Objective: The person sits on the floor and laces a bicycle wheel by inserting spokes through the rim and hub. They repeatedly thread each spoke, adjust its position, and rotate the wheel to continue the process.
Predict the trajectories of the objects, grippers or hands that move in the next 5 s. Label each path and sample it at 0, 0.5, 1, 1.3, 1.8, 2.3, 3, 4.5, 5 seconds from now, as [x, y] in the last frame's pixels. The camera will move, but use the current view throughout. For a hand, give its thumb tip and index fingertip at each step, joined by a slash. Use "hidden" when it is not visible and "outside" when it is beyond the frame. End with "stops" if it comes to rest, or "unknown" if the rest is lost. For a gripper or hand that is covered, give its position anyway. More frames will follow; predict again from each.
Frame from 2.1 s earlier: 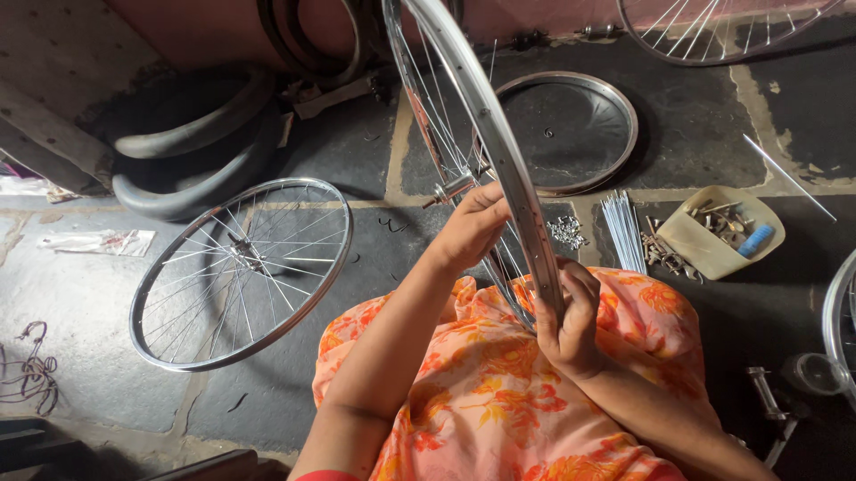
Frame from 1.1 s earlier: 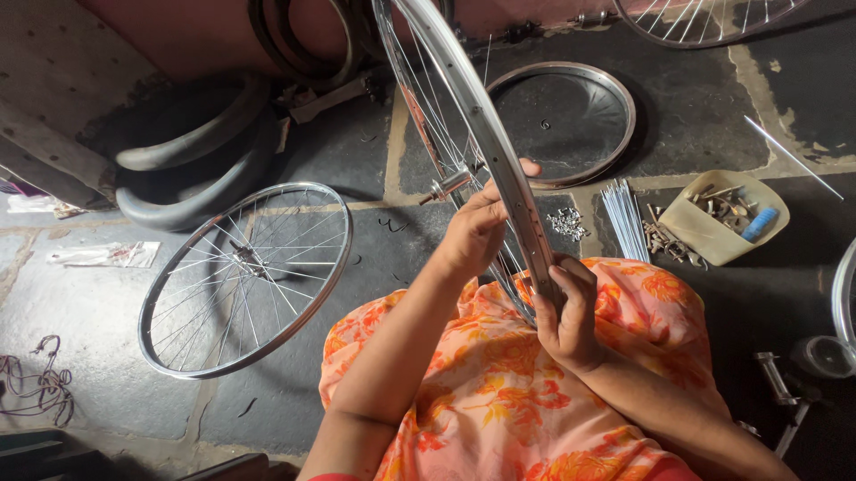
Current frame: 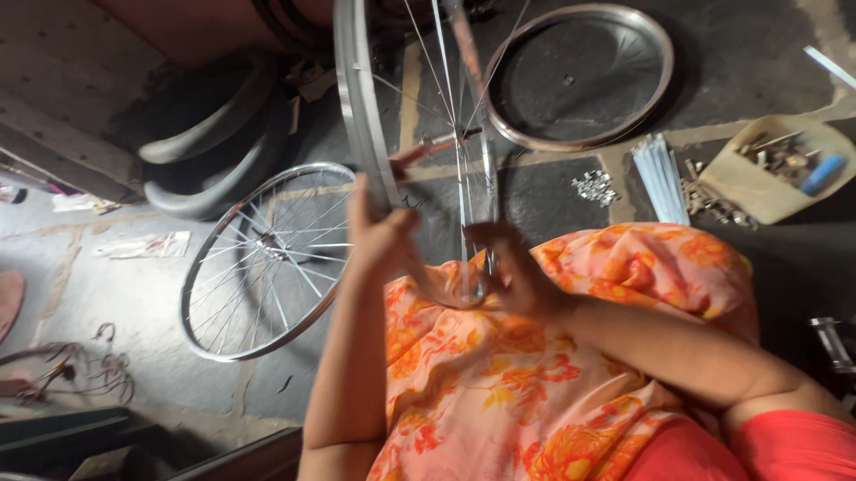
partly laced silver bicycle wheel: [425, 131] [415, 127] [431, 129] [453, 129] [460, 122] [466, 121] [451, 148] [480, 118] [487, 118]
left hand: [411, 214]/[404, 168] [334, 211]/[329, 171] [361, 220]/[358, 181] [388, 230]/[392, 192] [396, 239]/[395, 205] [448, 256]/[437, 221] [432, 219]/[443, 145] [555, 183]/[551, 157] [542, 182]/[553, 176]
right hand: [482, 265]/[477, 232] [501, 101]/[522, 86] [437, 157]/[390, 135] [439, 134]/[406, 110] [445, 120]/[444, 105] [460, 130]/[459, 122] [602, 161]/[597, 150] [538, 273]/[539, 265] [545, 298]/[545, 287]

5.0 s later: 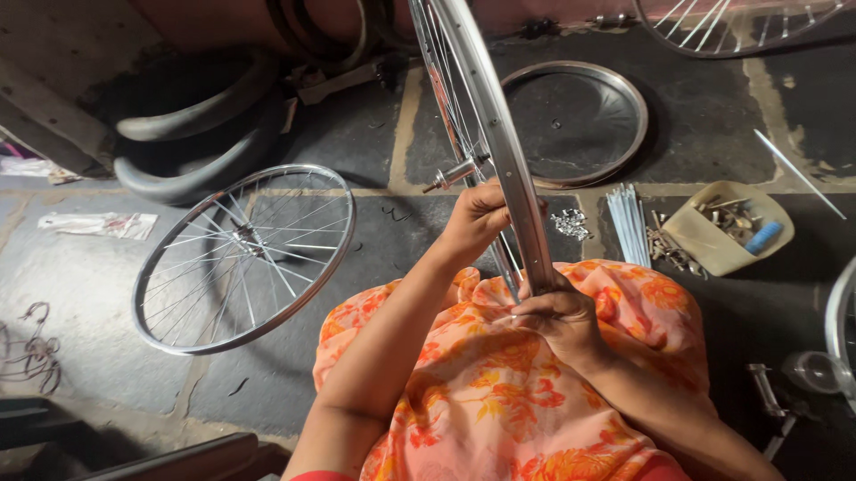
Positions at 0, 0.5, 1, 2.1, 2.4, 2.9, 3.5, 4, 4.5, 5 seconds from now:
partly laced silver bicycle wheel: [484, 144] [501, 153] [483, 153] [500, 151] [500, 153] [497, 152] stops
left hand: [528, 211]/[538, 207] [541, 242]/[541, 250] [523, 224]/[528, 225] [546, 206]/[554, 206] [550, 205]/[560, 202] [548, 206]/[560, 203] [548, 211]/[558, 198] [539, 213]/[549, 204] stops
right hand: [519, 321]/[520, 311] [524, 342]/[525, 335] [520, 316]/[526, 308] [565, 209]/[571, 199] [570, 208]/[575, 203] [570, 214]/[569, 205] [571, 225]/[561, 210] [574, 287]/[604, 257] [575, 287]/[597, 260] [572, 288]/[594, 260]

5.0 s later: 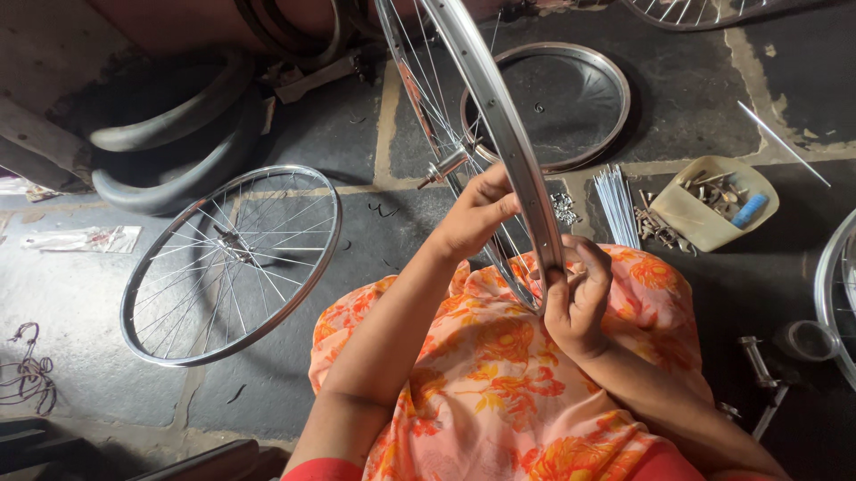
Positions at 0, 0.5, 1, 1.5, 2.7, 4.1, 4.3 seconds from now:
partly laced silver bicycle wheel: [475, 147] [476, 147] [458, 135] [406, 140] [468, 139] [439, 152] [435, 150]
left hand: [523, 200]/[537, 191] [524, 201]/[539, 193] [456, 187]/[467, 145] [328, 229]/[323, 183] [398, 244]/[404, 190] [423, 218]/[431, 183] [410, 228]/[415, 195]
right hand: [562, 273]/[581, 245] [558, 271]/[578, 241] [481, 275]/[486, 239] [492, 143]/[507, 130] [445, 138]/[459, 152] [517, 163]/[511, 146] [580, 187]/[574, 179]

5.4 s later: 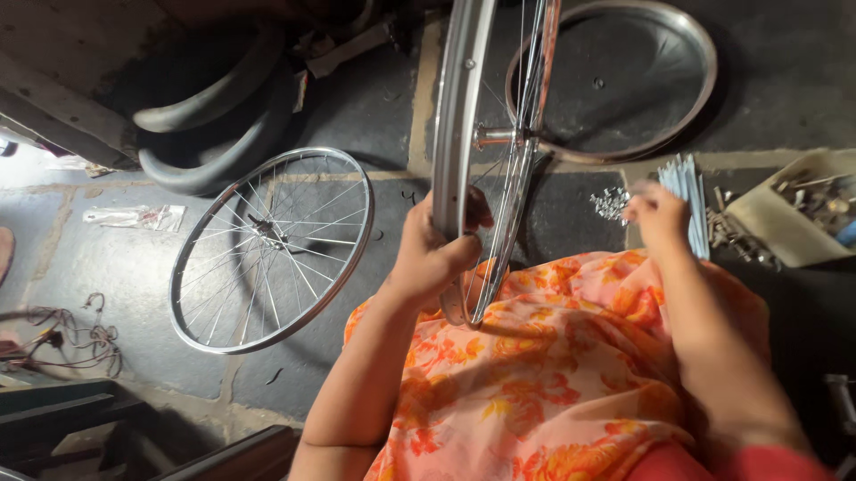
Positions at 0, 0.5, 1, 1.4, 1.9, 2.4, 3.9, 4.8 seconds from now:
partly laced silver bicycle wheel: [492, 139] [532, 130] [539, 130] [532, 134] [530, 143] [535, 148] [534, 145] [533, 140]
left hand: [472, 239]/[481, 214] [582, 211]/[588, 189] [574, 207]/[583, 199] [566, 210]/[579, 210] [572, 204]/[585, 200] [583, 198]/[595, 189] [585, 205]/[603, 203] [579, 213]/[598, 204]
right hand: [631, 198]/[633, 183] [543, 311]/[545, 300] [551, 336]/[552, 328] [552, 340]/[552, 333] [657, 252]/[657, 240] [616, 214]/[607, 203] [613, 273]/[634, 250] [605, 289]/[625, 267]

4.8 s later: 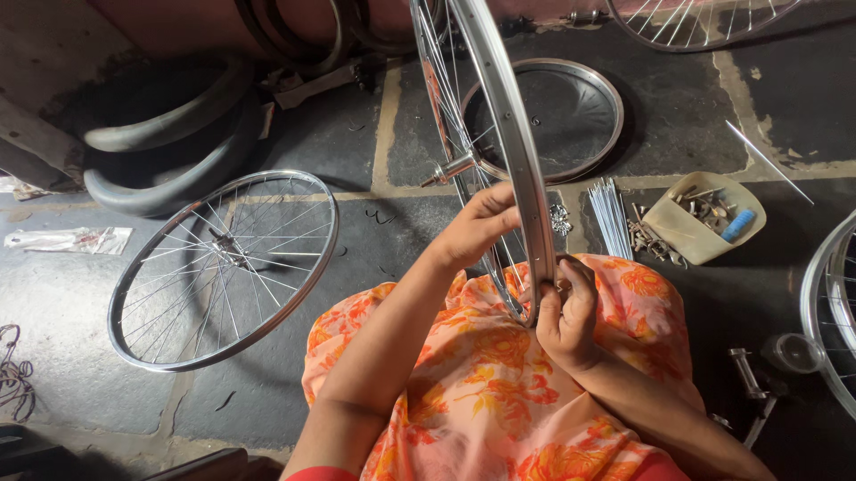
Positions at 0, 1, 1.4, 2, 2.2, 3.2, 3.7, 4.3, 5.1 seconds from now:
partly laced silver bicycle wheel: [484, 155] [483, 156] [485, 164] [431, 157] [445, 162] [432, 153] [446, 157] [464, 160] [467, 158]
left hand: [525, 215]/[541, 209] [523, 224]/[536, 214] [518, 224]/[536, 223] [376, 278]/[383, 241] [364, 280]/[362, 250] [312, 182]/[331, 143] [332, 200]/[353, 163] [351, 209]/[374, 173] [363, 219]/[375, 182]
right hand: [552, 286]/[566, 261] [545, 292]/[556, 265] [534, 297]/[543, 271] [484, 284]/[468, 267] [489, 240]/[479, 226] [499, 163]/[498, 164] [480, 147]/[481, 151] [463, 173]/[447, 145] [476, 162]/[463, 132]

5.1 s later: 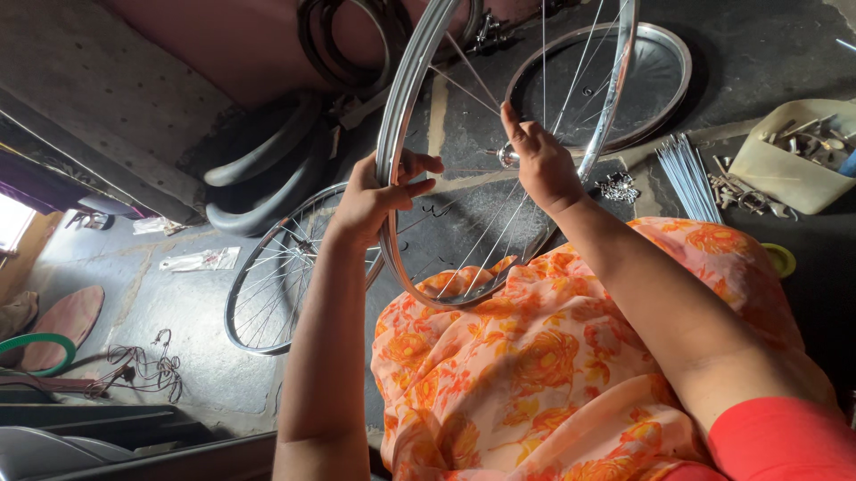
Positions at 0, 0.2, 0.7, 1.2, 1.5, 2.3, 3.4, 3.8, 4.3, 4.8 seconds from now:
partly laced silver bicycle wheel: [506, 134] [508, 132] [511, 135] [507, 133] [499, 138] [508, 139] [520, 128] [509, 139] [432, 167] [411, 150]
left hand: [409, 204]/[415, 168] [410, 204]/[416, 168] [410, 201]/[410, 170] [402, 198]/[406, 165] [409, 210]/[405, 180] [445, 224]/[431, 211] [488, 279]/[477, 257] [470, 211]/[477, 162] [416, 293]/[402, 265] [386, 245]/[369, 218]
right hand: [522, 141]/[501, 110] [518, 156]/[493, 134] [522, 147]/[498, 117] [519, 155]/[499, 124] [503, 160]/[477, 134] [500, 127]/[512, 125] [522, 130]/[520, 142] [506, 162]/[504, 161] [645, 150]/[644, 143] [650, 217]/[648, 212]

